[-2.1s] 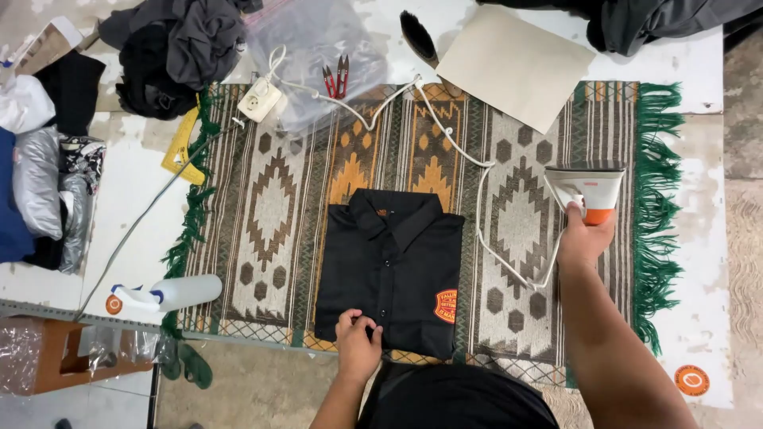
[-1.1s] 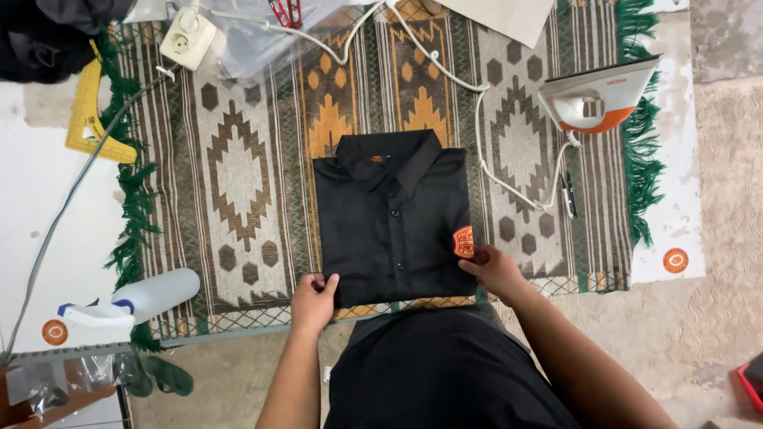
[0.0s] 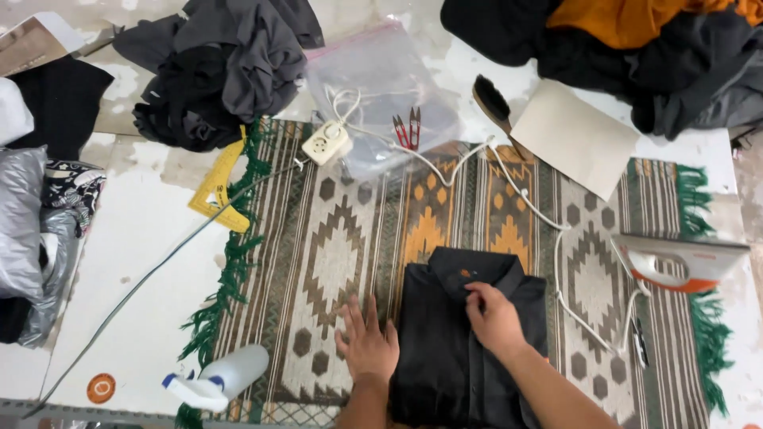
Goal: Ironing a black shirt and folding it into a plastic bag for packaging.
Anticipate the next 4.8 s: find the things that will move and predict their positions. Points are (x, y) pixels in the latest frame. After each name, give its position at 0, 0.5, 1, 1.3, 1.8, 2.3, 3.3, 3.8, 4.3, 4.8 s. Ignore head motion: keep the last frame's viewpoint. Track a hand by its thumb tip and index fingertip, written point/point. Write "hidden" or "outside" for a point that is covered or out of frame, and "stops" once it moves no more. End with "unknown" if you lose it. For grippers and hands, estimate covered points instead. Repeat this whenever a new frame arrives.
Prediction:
black collared shirt: (467, 340) (462, 320) stops
clear plastic bag: (381, 101) (380, 112) (376, 103) (371, 109) (373, 168) (470, 365) (507, 370) (497, 366) (491, 353) (503, 343)
left hand: (391, 321)/(370, 295) (383, 329)/(373, 312) (387, 330)/(377, 310) (399, 331)/(379, 303) (391, 321)/(373, 299) (419, 326)/(407, 315) (443, 403)/(432, 387) (431, 386)/(400, 372) (418, 367)/(409, 349) (454, 350)/(451, 356)
right hand: (472, 299)/(468, 288) (390, 191)/(387, 185) (398, 169)/(397, 174) (390, 105)/(390, 105) (459, 247)/(458, 249) outside (598, 327)/(586, 324) (559, 282)/(559, 298) (513, 385)/(512, 382) (512, 415)/(502, 397)

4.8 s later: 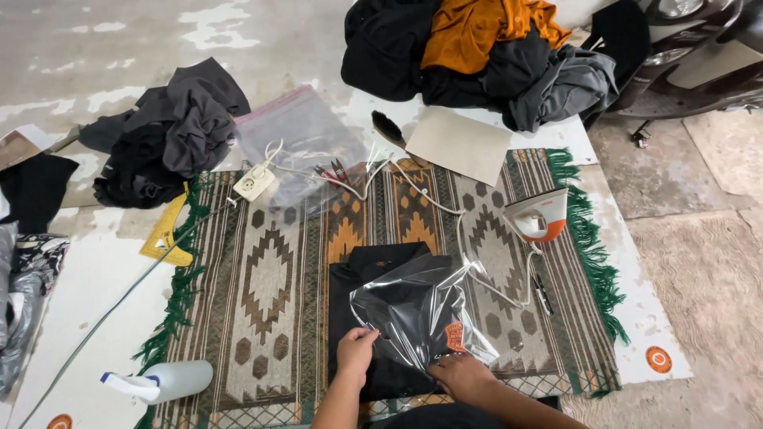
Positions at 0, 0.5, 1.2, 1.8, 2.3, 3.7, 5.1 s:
black collared shirt: (393, 319) (393, 319) (393, 319) (393, 319) (393, 319) (406, 327) (472, 269)
clear plastic bag: (417, 316) (381, 314) (389, 325) (390, 315) (379, 278) (316, 274) (316, 274)
left hand: (376, 330)/(375, 338) (306, 305)/(342, 306) (340, 342)/(341, 340) (351, 349)/(353, 350) (335, 321)/(334, 314) (355, 367)/(346, 360) (435, 320)/(444, 307)
right hand: (441, 383)/(431, 370) (438, 357)/(407, 354) (439, 331)/(451, 323) (444, 327)/(442, 327) (441, 290)/(440, 278) (441, 316)/(455, 307) (515, 287)/(525, 266)

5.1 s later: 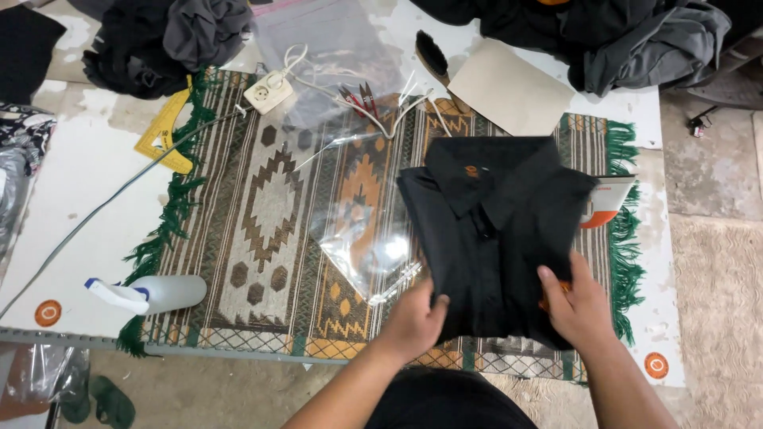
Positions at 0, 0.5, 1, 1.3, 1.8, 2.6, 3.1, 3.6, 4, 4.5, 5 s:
black collared shirt: (495, 238) (344, 199) (355, 200) (357, 202) (361, 228) (362, 235) (368, 237) (348, 190) (421, 240) (426, 246) (382, 240)
left hand: (452, 291)/(462, 277) (337, 245)/(326, 245) (327, 252)/(318, 257) (331, 252)/(332, 258) (311, 265)/(309, 267) (311, 272)/(313, 274) (350, 266)/(352, 262) (405, 226)/(384, 200) (367, 240)/(347, 216) (370, 233)/(356, 223) (322, 247)/(295, 230)
right hand: (545, 272)/(559, 250) (389, 183)/(390, 164) (417, 181)/(423, 176) (420, 191)/(428, 179) (425, 239)/(437, 240) (426, 263)/(441, 266) (375, 329)/(363, 262) (403, 272)/(415, 238) (467, 262)/(472, 262) (465, 269)/(494, 252) (448, 251)/(470, 233)

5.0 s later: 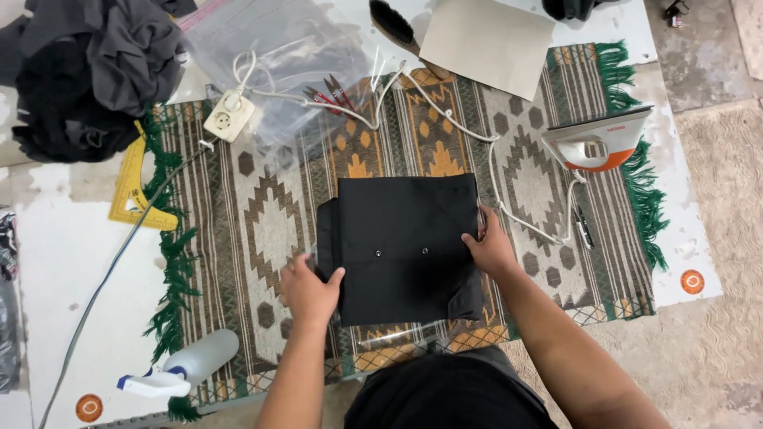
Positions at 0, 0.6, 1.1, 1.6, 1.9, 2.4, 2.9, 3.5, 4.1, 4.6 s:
black collared shirt: (403, 250) (403, 248) (449, 245) (465, 245) (469, 245) (475, 242) (469, 241) (475, 246) (473, 246) (407, 262)
left hand: (340, 268)/(306, 257) (391, 248)/(382, 241) (407, 257)/(402, 239) (377, 270)/(382, 244) (400, 271)/(394, 245) (434, 260)/(428, 237) (384, 256)/(372, 240) (339, 243)/(320, 249) (346, 258)/(332, 256) (276, 281)/(255, 279)
right hand: (466, 233)/(483, 207) (398, 261)/(405, 253) (540, 236)/(539, 246) (597, 244)/(614, 242) (510, 267)/(536, 251) (516, 272)/(536, 244) (502, 255)/(520, 232) (531, 255)/(536, 245) (530, 254)/(535, 243) (485, 261)/(485, 248)

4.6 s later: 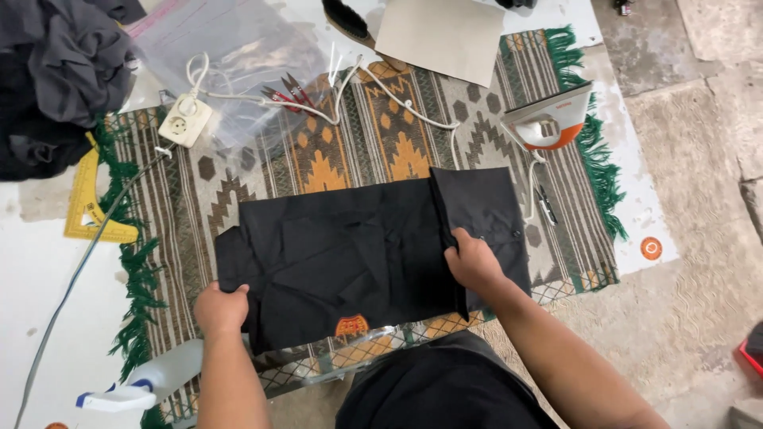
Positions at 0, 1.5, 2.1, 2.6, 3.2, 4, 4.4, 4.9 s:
black collared shirt: (376, 256) (424, 251) (424, 237) (446, 244) (429, 242) (429, 248) (420, 265) (415, 258)
left hand: (243, 287)/(221, 287) (528, 194)/(523, 185) (532, 174)/(525, 161) (436, 247)/(437, 231) (332, 277)/(319, 250) (353, 373)/(361, 340) (350, 388)/(369, 369) (405, 317)/(403, 303)
right hand: (452, 249)/(452, 236) (619, 193)/(606, 211) (603, 184)/(602, 177) (534, 226)/(528, 208) (467, 240)/(469, 224) (526, 309)/(516, 282) (503, 344)/(504, 304) (495, 278)/(492, 261)

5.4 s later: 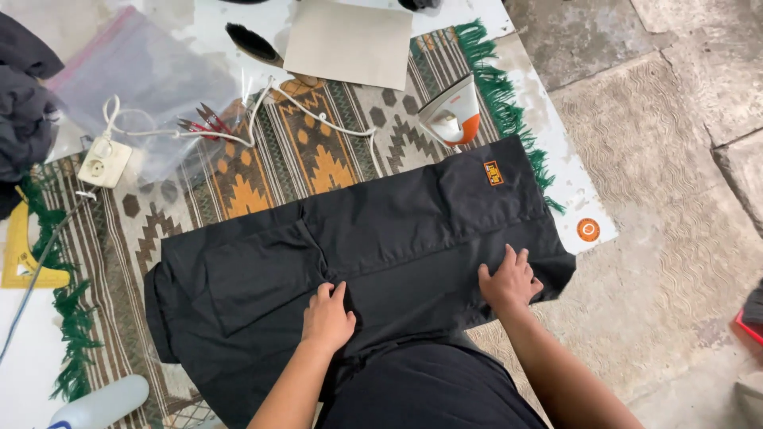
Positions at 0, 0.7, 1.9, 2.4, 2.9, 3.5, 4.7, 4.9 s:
black collared shirt: (358, 276) (355, 250) (509, 142) (366, 262) (388, 261) (375, 258) (351, 254) (350, 255)
white and orange iron: (452, 113) (451, 111) (423, 46) stops
left hand: (350, 314)/(341, 287) (351, 282)/(347, 257) unknown
right hand: (482, 267)/(508, 245) (458, 128)/(464, 135) (430, 63)/(438, 58) (406, 207)/(410, 172) (489, 236)/(479, 215) (500, 220)/(505, 194) (353, 272)/(335, 264) (357, 278)/(337, 269)

